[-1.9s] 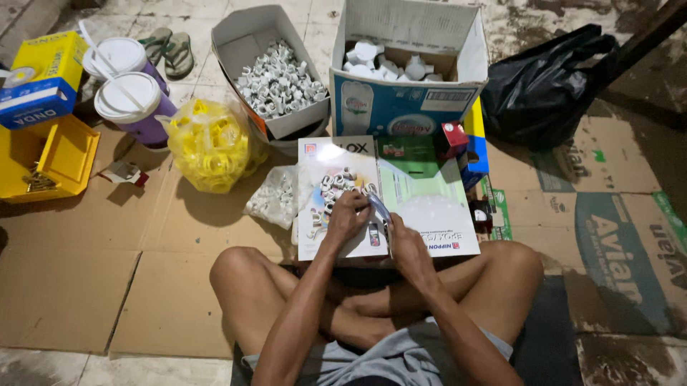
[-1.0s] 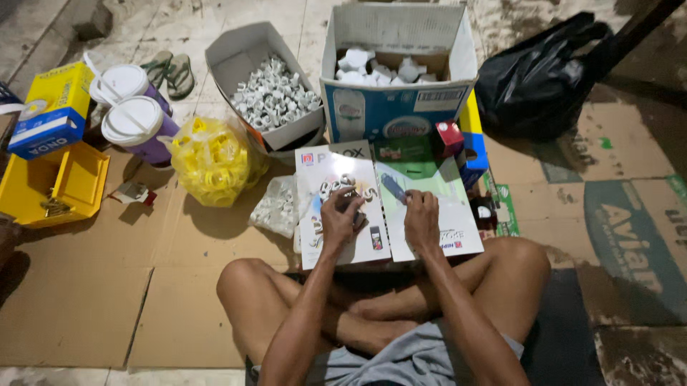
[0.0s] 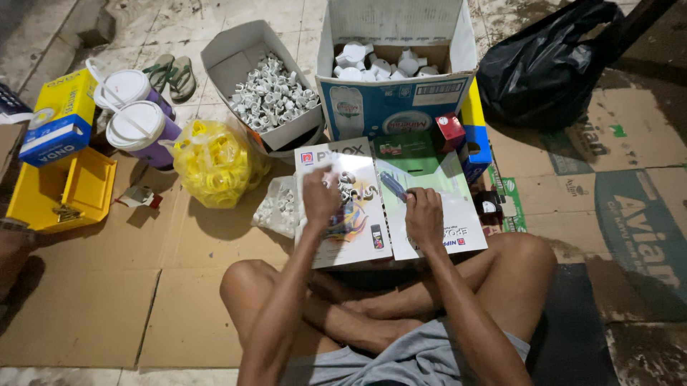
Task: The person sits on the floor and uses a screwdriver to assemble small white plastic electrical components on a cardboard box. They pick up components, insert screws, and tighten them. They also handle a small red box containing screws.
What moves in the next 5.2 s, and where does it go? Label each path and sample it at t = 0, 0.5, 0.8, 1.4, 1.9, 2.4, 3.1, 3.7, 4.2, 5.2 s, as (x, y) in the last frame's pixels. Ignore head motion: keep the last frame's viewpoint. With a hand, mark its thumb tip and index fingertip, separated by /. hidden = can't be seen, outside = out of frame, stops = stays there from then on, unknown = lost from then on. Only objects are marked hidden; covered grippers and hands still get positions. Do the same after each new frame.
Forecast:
left hand: (337, 176)/(332, 169) (373, 196)/(369, 192) (359, 211)/(360, 204) (371, 221)/(376, 209) (366, 212)/(366, 188) (372, 214)/(375, 203) (376, 216)/(378, 206) (375, 217)/(380, 210) (374, 211)/(376, 205) (370, 218)/(379, 209)
right hand: (410, 195)/(409, 193) (417, 186)/(416, 180) (417, 179)/(414, 172) (422, 182)/(421, 165) (393, 194)/(392, 187) (382, 204)/(383, 203) (381, 203)/(382, 204) (377, 207)/(378, 211) (402, 210)/(418, 197) (403, 221)/(394, 220)

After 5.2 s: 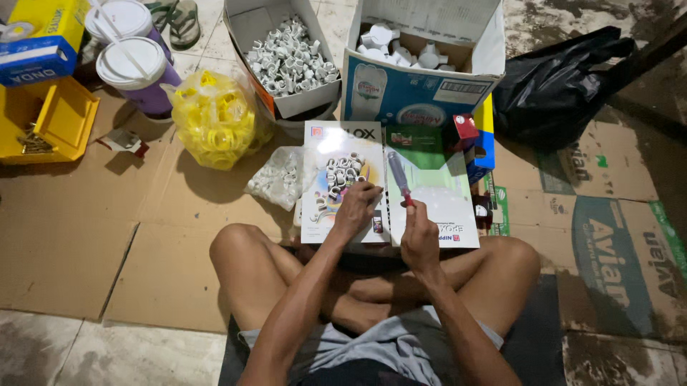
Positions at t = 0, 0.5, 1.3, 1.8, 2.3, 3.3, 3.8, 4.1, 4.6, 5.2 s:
blue screwdriver with red neck: (399, 177) (390, 191) (387, 191) (385, 193) (384, 199) (404, 168) stops
small red screw box: (464, 131) (464, 131) (464, 131) (464, 131) (464, 131) (464, 131) (464, 131) (464, 131) (464, 131) (424, 166)
small white plastic clip: (380, 192) (378, 191) (376, 191) (375, 192) (376, 193) (350, 175) (332, 135) hidden hidden hidden
left hand: (372, 202)/(382, 195) (371, 200)/(381, 195) (372, 199)/(379, 196) (367, 202)/(378, 195) (370, 200)/(377, 197) (361, 185)/(358, 167) (337, 139)/(334, 130) (387, 190)/(387, 168) (381, 189)/(380, 175) (394, 200)/(387, 173)
right hand: (413, 208)/(403, 206) (405, 216)/(399, 215) (405, 211)/(397, 220) (399, 212)/(395, 221) (403, 213)/(400, 223) (418, 189)/(426, 186) (417, 190)/(427, 185) (414, 189)/(424, 184) (443, 159)/(468, 156) (414, 180)/(434, 159)

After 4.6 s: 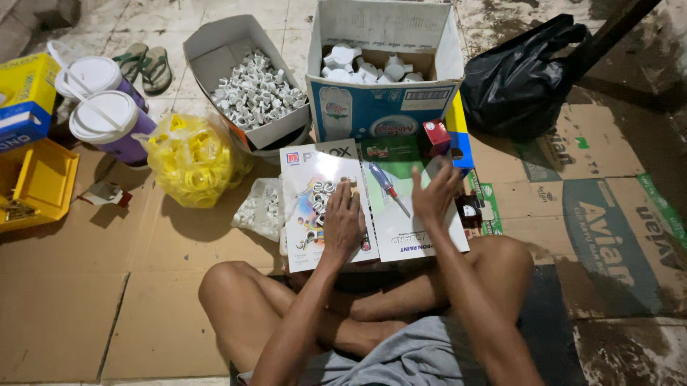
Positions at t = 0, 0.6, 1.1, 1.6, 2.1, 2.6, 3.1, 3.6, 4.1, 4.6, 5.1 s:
small red screw box: (435, 136) (398, 178) (373, 204) (376, 200) (374, 200) (375, 203) (376, 202) (375, 198) (373, 200) stops
left hand: (360, 207)/(357, 193) (375, 217)/(363, 190) (367, 227)/(360, 187) (373, 221)/(360, 191) (373, 216)/(361, 195) (367, 227)/(365, 196) (369, 226)/(365, 196) (369, 220)/(374, 202) (368, 224)/(373, 205) (371, 223)/(371, 202) (368, 223)/(363, 203)
right hand: (415, 169)/(440, 162) (389, 194)/(406, 170) (394, 215)/(386, 200) (371, 209)/(385, 196) (366, 209)/(383, 200) (367, 210)/(368, 187) (369, 209)/(364, 194) (376, 206)/(368, 185) (377, 206)/(366, 187) (378, 207)/(368, 184) (376, 219)/(368, 185)

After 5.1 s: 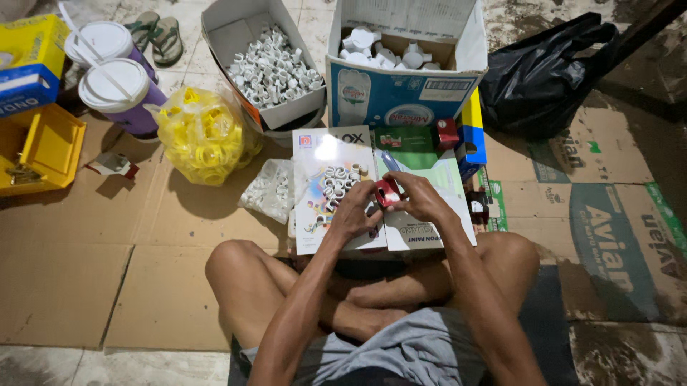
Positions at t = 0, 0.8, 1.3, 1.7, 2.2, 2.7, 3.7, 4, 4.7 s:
left hand: (381, 212)/(378, 192) (383, 213)/(386, 187) (383, 214)/(384, 189) (380, 213)/(386, 179) (377, 212)/(375, 170) (382, 216)/(389, 182) (379, 214)/(374, 180) (382, 211)/(374, 184) (391, 218)/(380, 184)
right hand: (390, 209)/(384, 174) (394, 186)/(381, 179) (407, 189)/(394, 176) (416, 198)/(394, 180) (401, 205)/(403, 204) (396, 209)/(394, 181) (392, 210)/(423, 174) (397, 199)/(405, 191) (391, 208)/(396, 182)

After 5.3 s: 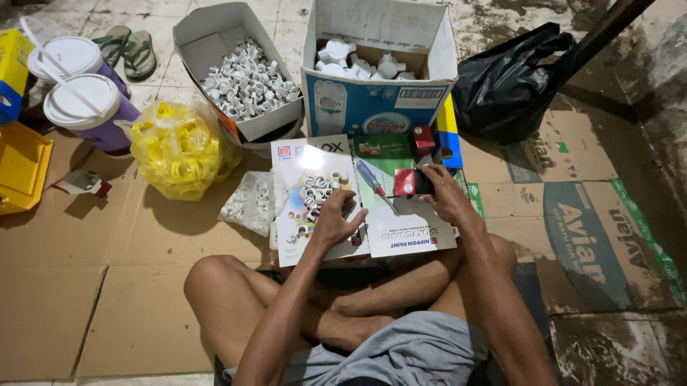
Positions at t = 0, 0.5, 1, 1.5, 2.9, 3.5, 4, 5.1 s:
small red screw box: (412, 182) (414, 171) (427, 176) (428, 178) (418, 176) (416, 160) (457, 164) (506, 203)
pile of black screws: (384, 193) (392, 186) stops
left hand: (366, 213)/(355, 196) (365, 212)/(355, 198) (364, 211)/(356, 198) (363, 210)/(359, 200) (363, 210)/(359, 199) (362, 210)/(358, 200) (364, 210)/(359, 199) (363, 212)/(360, 210)
right hand: (420, 200)/(418, 169) (417, 192)/(424, 159) (425, 199)/(432, 167) (430, 202)/(433, 169) (430, 193)/(425, 157) (423, 181)/(425, 145) (452, 176)/(472, 158) (399, 217)/(393, 207)

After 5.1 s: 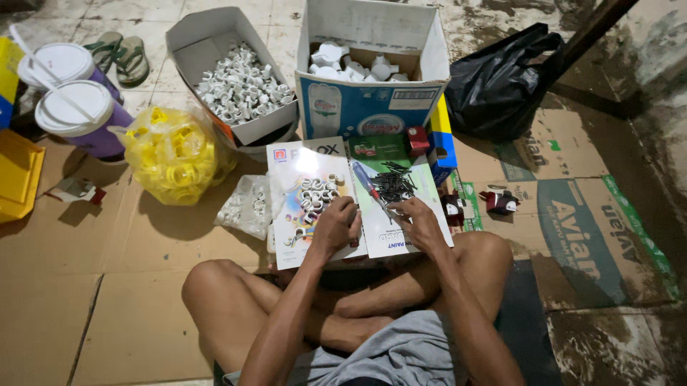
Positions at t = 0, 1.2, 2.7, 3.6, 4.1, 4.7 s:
left hand: (360, 213)/(356, 211) (318, 229)/(301, 210) (351, 215)/(359, 203) (354, 211)/(352, 205) stops
right hand: (395, 218)/(389, 208) (390, 214)/(387, 210) (375, 193)/(382, 193) (369, 199)/(371, 196) (364, 202)/(366, 201) (363, 204)/(363, 203)

